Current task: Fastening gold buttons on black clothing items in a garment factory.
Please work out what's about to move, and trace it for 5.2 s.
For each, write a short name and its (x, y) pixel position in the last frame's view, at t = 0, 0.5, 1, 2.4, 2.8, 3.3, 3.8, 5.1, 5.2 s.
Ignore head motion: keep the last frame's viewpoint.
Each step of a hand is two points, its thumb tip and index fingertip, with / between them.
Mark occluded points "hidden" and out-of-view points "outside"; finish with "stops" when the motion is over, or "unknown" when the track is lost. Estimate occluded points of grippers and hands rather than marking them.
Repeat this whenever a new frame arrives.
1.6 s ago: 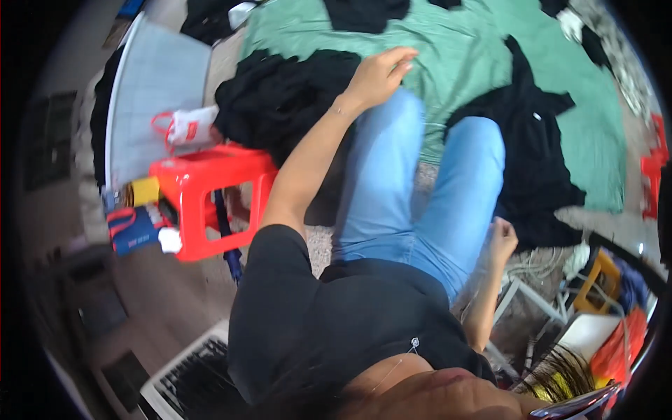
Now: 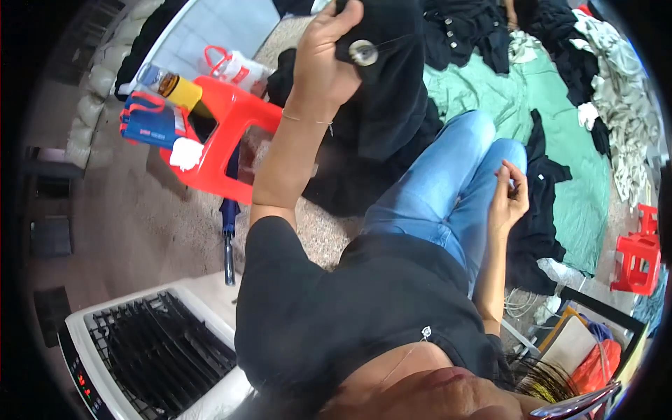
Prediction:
black cardigan with gold buttons: (383, 79) (503, 77) (596, 167) (460, 182) (481, 175) (485, 173) (485, 174) (485, 179) (485, 180)
small black thread snips: hidden hidden hidden hidden (464, 165) (459, 169) (460, 170) (483, 202) (483, 202)

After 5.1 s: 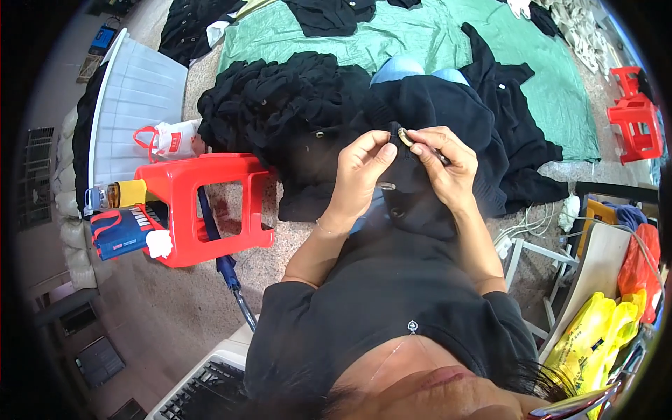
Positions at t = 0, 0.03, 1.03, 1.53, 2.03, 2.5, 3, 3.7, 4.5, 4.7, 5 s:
small black thread snips: (439, 156) (439, 157) (434, 142) (422, 137) (409, 145) (407, 144) (407, 144) (409, 145) (415, 144) (417, 144) (409, 144)
right hand: (411, 151)/(411, 130) (412, 150)/(411, 130) (412, 141)/(407, 137) (432, 141)/(426, 133) (414, 150)/(417, 141) (416, 149)/(416, 140) (412, 150)/(415, 141) (414, 150)/(417, 141) (388, 234)/(384, 218) (417, 154)/(423, 137) (413, 153)/(420, 142)

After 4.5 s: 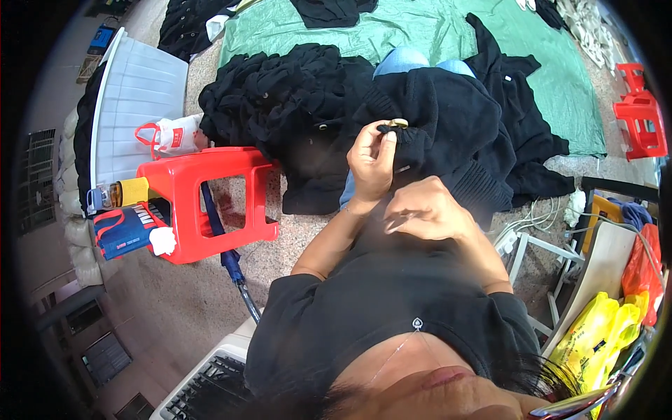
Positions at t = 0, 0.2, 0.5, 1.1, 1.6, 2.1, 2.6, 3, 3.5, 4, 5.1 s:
black cardigan with gold buttons: (433, 124) (432, 121) (432, 122) (432, 122) (432, 122) (432, 122) (431, 125) (432, 118) (431, 113) (431, 115) (444, 132)
small black thread snips: (419, 138) (421, 137) (412, 138) (411, 137) (411, 138) (409, 139) (422, 137) (431, 135) (431, 142) (437, 130) hidden
left hand: (390, 133)/(391, 123) (392, 137)/(393, 126) (392, 138)/(393, 128) (393, 139)/(392, 128) (394, 139)/(394, 130) (397, 142)/(396, 131) (393, 137)/(399, 127) (393, 136)/(397, 129) (392, 134)/(405, 132) (397, 138)/(412, 137) (426, 168)/(425, 162)
right hand: (391, 230)/(388, 213) (421, 148)/(427, 130) (417, 147)/(424, 136) (415, 148)/(424, 139) (416, 146)/(423, 138) (412, 148)/(421, 140) (448, 129)/(448, 121) (419, 135)/(415, 129) (415, 147)/(412, 131) (418, 134)/(410, 129) (485, 103)/(476, 97)

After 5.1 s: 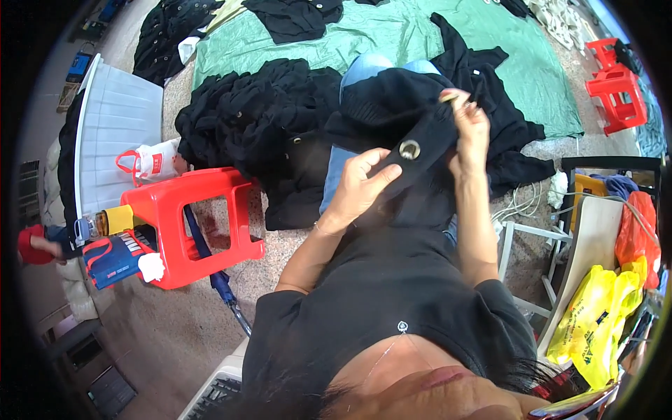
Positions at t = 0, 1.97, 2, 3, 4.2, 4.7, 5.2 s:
black cardigan with gold buttons: (415, 131) (408, 135) (408, 139) (406, 145) (403, 149) (407, 147) (416, 135)
small black thread snips: hidden (434, 137) (427, 137) (425, 134) (405, 142) (436, 131) (473, 96)
left hand: (401, 168)/(399, 163) (393, 141)/(392, 134) (394, 142)/(392, 133) (386, 145)/(388, 132) (385, 146)/(387, 132) (386, 148)/(388, 132) (404, 179)/(409, 157)
right hand: (452, 98)/(443, 93) (416, 137)/(420, 117) (413, 140)/(415, 119) (403, 133)/(399, 128) (409, 148)/(414, 140) (440, 130)/(429, 123) (447, 81)/(449, 76)

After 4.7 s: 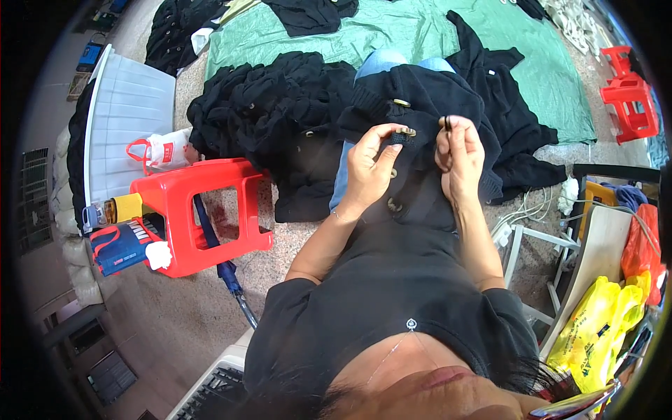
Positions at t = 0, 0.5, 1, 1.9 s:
black cardigan with gold buttons: (418, 145) (428, 133) (421, 142) (419, 142)
small black thread snips: (448, 130) (486, 97) (433, 131) (447, 136)
left hand: (397, 145)/(399, 129) (414, 177)/(420, 156) (400, 144)/(405, 139) (404, 138)/(404, 127)
right hand: (452, 129)/(442, 121) (461, 80)/(462, 75) (437, 141)/(436, 123) (422, 131)/(420, 125)

